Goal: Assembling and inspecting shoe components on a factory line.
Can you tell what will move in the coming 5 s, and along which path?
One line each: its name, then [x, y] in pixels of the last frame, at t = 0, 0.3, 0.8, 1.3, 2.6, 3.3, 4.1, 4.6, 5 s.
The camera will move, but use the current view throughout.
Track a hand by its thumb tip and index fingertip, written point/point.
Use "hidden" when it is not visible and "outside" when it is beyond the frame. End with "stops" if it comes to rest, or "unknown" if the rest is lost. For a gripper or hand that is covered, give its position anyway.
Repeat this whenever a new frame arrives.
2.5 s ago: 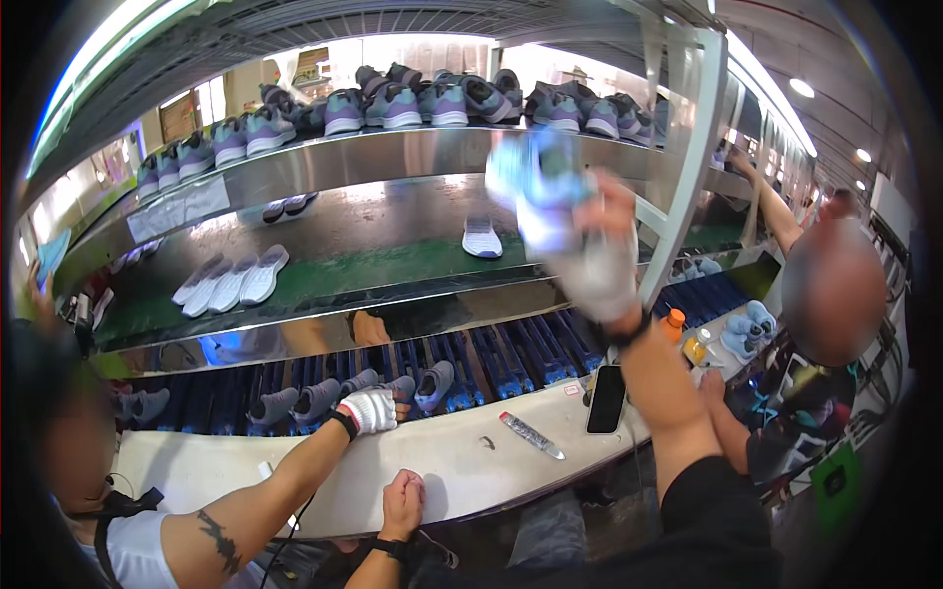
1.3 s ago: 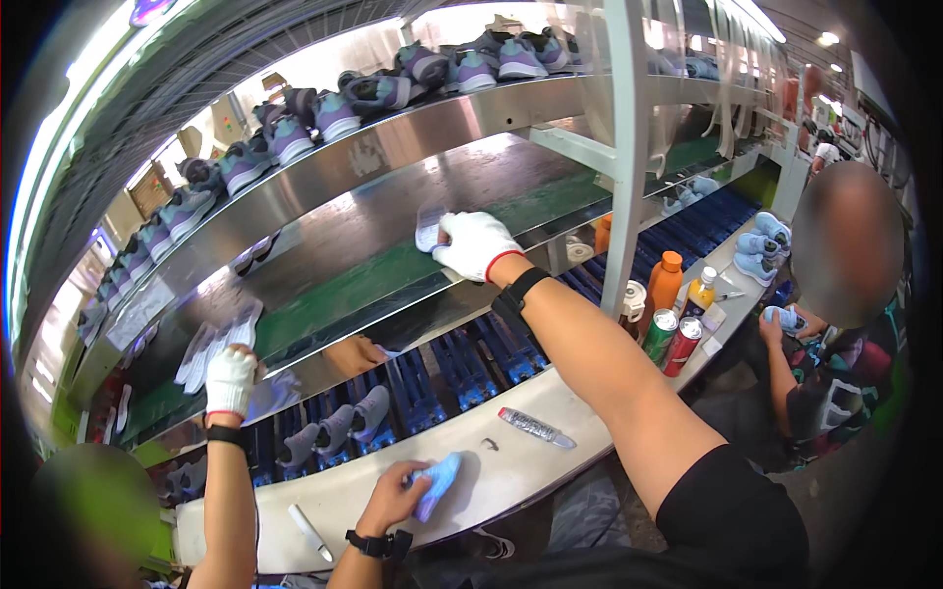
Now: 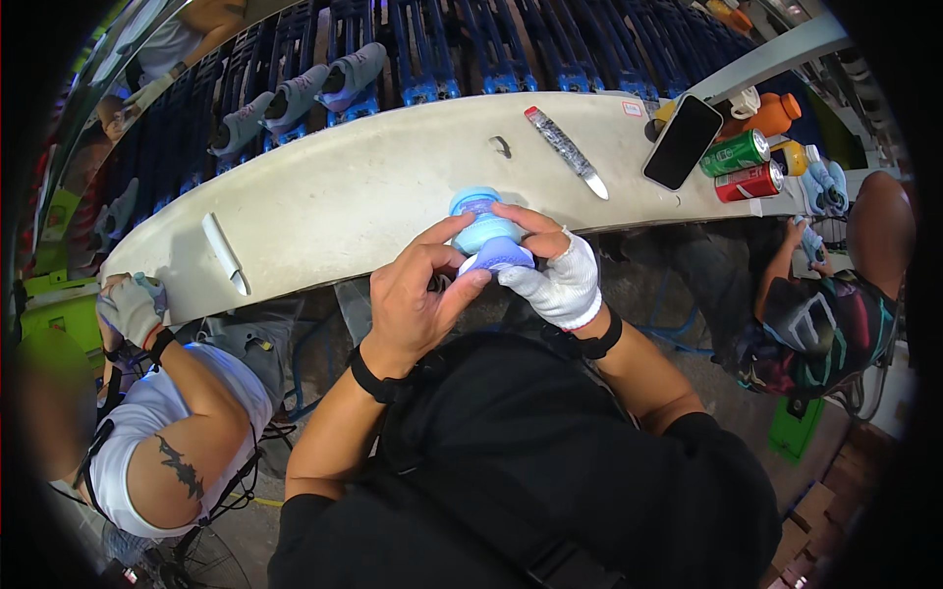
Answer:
light blue shoe upper: [483, 224] [477, 215] [522, 201] [553, 193] [464, 267] [352, 219] [468, 182] [461, 197] [453, 204]
white and purple shoe sole: [498, 258] [499, 262] [445, 280] [440, 276] [512, 291] [462, 189] [523, 167] [521, 150] [515, 150]
left hand: [483, 273]/[454, 259] [488, 275]/[455, 265] [472, 295]/[438, 204] [444, 294]/[414, 219] [443, 284]/[450, 245] [439, 218]/[404, 161] [504, 208]/[479, 156] [494, 193]/[463, 127] [509, 185]/[465, 130]
right hand: [494, 279]/[515, 254] [492, 279]/[518, 259] [444, 292]/[477, 270] [461, 279]/[483, 247] [578, 241]/[550, 234] [468, 131]/[442, 118] [530, 131]/[514, 129] [535, 118]/[509, 102] [513, 141]/[504, 119]

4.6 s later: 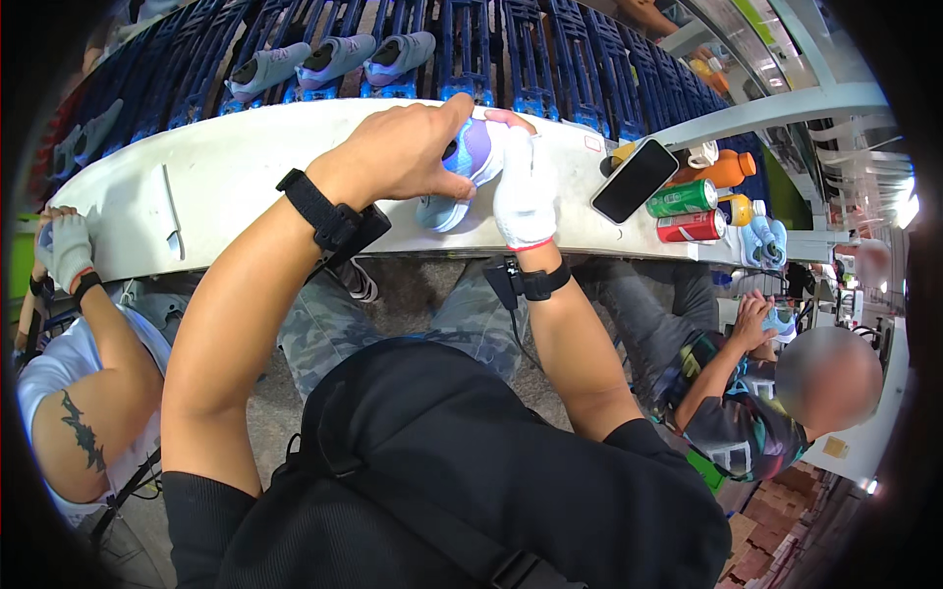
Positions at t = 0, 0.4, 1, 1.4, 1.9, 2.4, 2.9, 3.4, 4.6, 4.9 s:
light blue shoe upper: [458, 169] [456, 170] [380, 271] [364, 272] [361, 261] [352, 268] [364, 263] [469, 248] hidden hidden
white and purple shoe sole: [494, 159] [489, 157] [393, 306] [378, 304] [372, 287] [376, 293] [382, 294] [487, 301] hidden hidden
light blue shoe upper: [399, 56] [399, 56] [399, 56] [399, 56] [399, 56] [399, 56] [399, 56] [399, 56] [427, 170] [436, 202]
left hand: [461, 191]/[449, 128] [478, 185]/[452, 130] [384, 339]/[376, 225] [363, 314]/[352, 224] [349, 307]/[342, 213] [356, 307]/[326, 219] [346, 269]/[327, 218] [452, 134]/[438, 103] [377, 182]/[396, 139] [431, 224]/[450, 178]
right hand: [514, 133]/[495, 115] [491, 148]/[488, 128] [393, 266]/[393, 213] [383, 294]/[381, 225] [373, 294]/[384, 225] [376, 296]/[372, 224] [377, 307]/[382, 227] [446, 329]/[499, 228] unknown

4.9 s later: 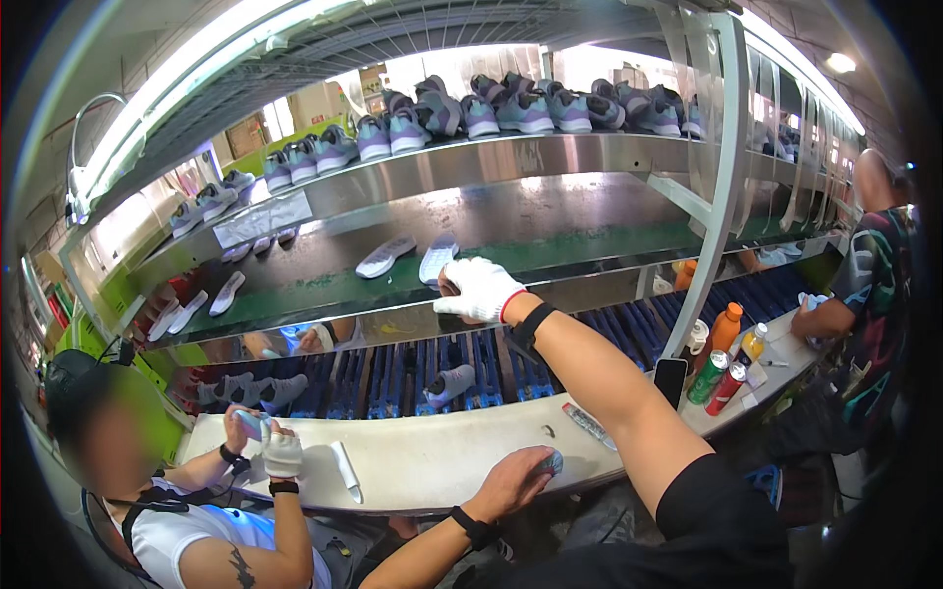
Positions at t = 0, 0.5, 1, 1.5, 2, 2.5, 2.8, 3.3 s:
light blue shoe upper: [547, 465] [528, 478] [536, 468] [530, 473] [523, 469] [518, 477] [519, 477] [509, 475]
white and purple shoe sole: [438, 261] [558, 406] [540, 503] [537, 508] [510, 505] [510, 516] [523, 517] [511, 513]
left hand: [548, 477]/[551, 450] [519, 502]/[522, 477] [529, 509]/[518, 503] [530, 514]/[508, 509] [497, 508]/[500, 481] [502, 515]/[497, 496] [519, 517]/[509, 501] [524, 536]/[488, 469]
right hand: [439, 309]/[451, 293] [553, 419]/[559, 404] [543, 513]/[552, 498] [535, 517]/[556, 501] [508, 517]/[532, 503] [510, 528]/[528, 510] stops

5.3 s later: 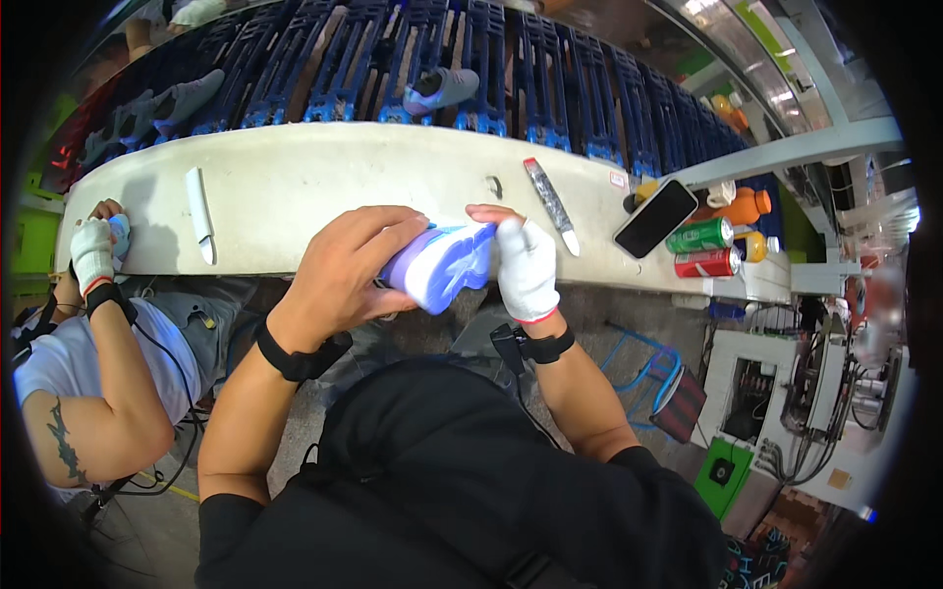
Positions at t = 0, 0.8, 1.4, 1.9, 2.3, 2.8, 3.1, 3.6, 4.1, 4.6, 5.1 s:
light blue shoe upper: [420, 253] [475, 208] [452, 252] [396, 293] [396, 282] [395, 283] [393, 286] [378, 302] [400, 283] [471, 282] [511, 249]
white and purple shoe sole: [457, 268] [500, 201] [463, 287] [410, 321] [381, 329] [387, 332] [396, 319] [406, 318] [416, 316] [487, 319] [555, 274]
light blue shoe upper: [441, 90] [441, 90] [441, 90] [441, 90] [441, 90] [441, 90] [441, 90] [441, 90] [441, 90] [480, 85] [355, 216]
left hand: [419, 289]/[425, 227] [481, 242]/[466, 179] [436, 329]/[448, 220] [384, 345]/[383, 281] [396, 336]/[388, 265] [400, 337]/[404, 275] [385, 335]/[395, 286] [375, 328]/[361, 259] [348, 255]/[367, 229] [477, 106]/[466, 67] [354, 213]/[348, 180]
right hand: [505, 222]/[480, 213] [514, 174]/[481, 156] [451, 295]/[477, 228] [424, 318]/[431, 263] [403, 330]/[404, 310] [412, 331]/[414, 315] [386, 319]/[407, 240] [388, 345]/[404, 269] [417, 368]/[460, 263] [464, 331]/[514, 266] [514, 282]/[572, 222]

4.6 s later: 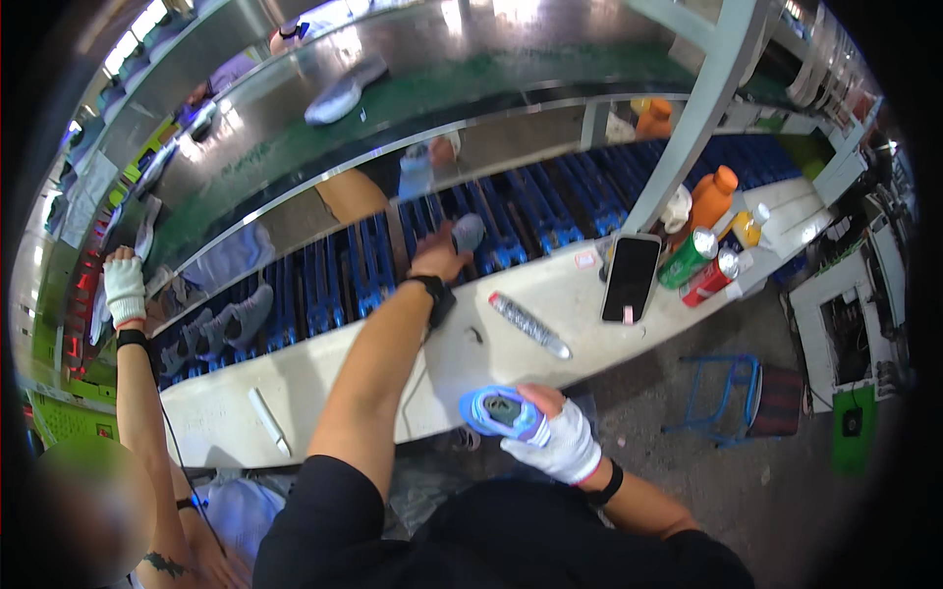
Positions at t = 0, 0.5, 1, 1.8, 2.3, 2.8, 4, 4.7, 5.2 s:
light blue shoe upper: [498, 411] [509, 382] hidden hidden hidden hidden hidden hidden hidden
white and purple shoe sole: [519, 433] [550, 385] hidden hidden hidden hidden hidden hidden hidden
light blue shoe upper: [461, 237] [408, 384] [400, 365] [449, 416] [441, 422] [448, 422] [416, 440] [476, 434] [471, 439]
white and purple shoe sole: [345, 91] [345, 91] [345, 91] [413, 144] [466, 463] [463, 445] [426, 461] [499, 461] [495, 464]
left hand: [469, 253]/[447, 224] [404, 386]/[394, 360] [412, 379]/[404, 346] [447, 435]/[444, 419] [435, 456]/[422, 451] [451, 459]/[425, 453] [422, 472]/[393, 426] [480, 469]/[460, 468] [461, 480]/[453, 457]
right hand: [507, 446]/[523, 388] [522, 403]/[546, 341] outside [449, 203]/[442, 182] [467, 471]/[475, 450] [457, 462]/[480, 442] [447, 454]/[462, 437] [473, 494]/[469, 438] [472, 494]/[466, 464]

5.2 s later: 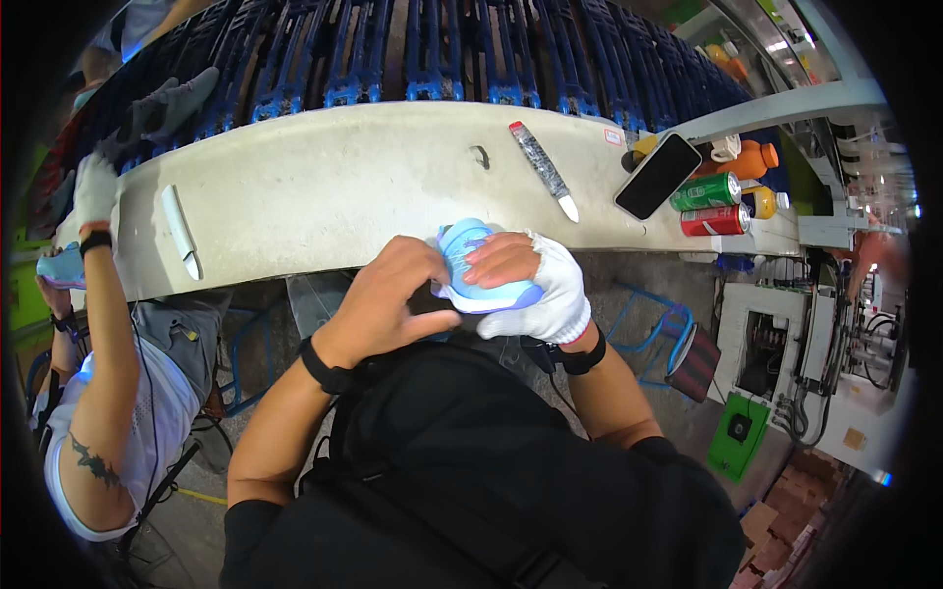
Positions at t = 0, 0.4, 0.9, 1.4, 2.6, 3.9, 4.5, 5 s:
light blue shoe upper: [474, 262] [433, 243] [420, 188] [512, 194] [380, 286] hidden hidden hidden
white and purple shoe sole: [491, 300] [477, 248] [464, 199] [538, 192] [394, 316] hidden hidden hidden
left hand: [441, 313]/[447, 280] [429, 275]/[433, 204] [432, 226]/[407, 161] [503, 229]/[495, 172] [389, 336]/[355, 282] [384, 194]/[380, 187] [348, 196]/[352, 213] [348, 208]/[337, 210]
right hand: [472, 330]/[479, 289] [495, 219]/[476, 200] [499, 150]/[470, 137] [569, 171]/[532, 156] [426, 319]/[431, 232] unknown

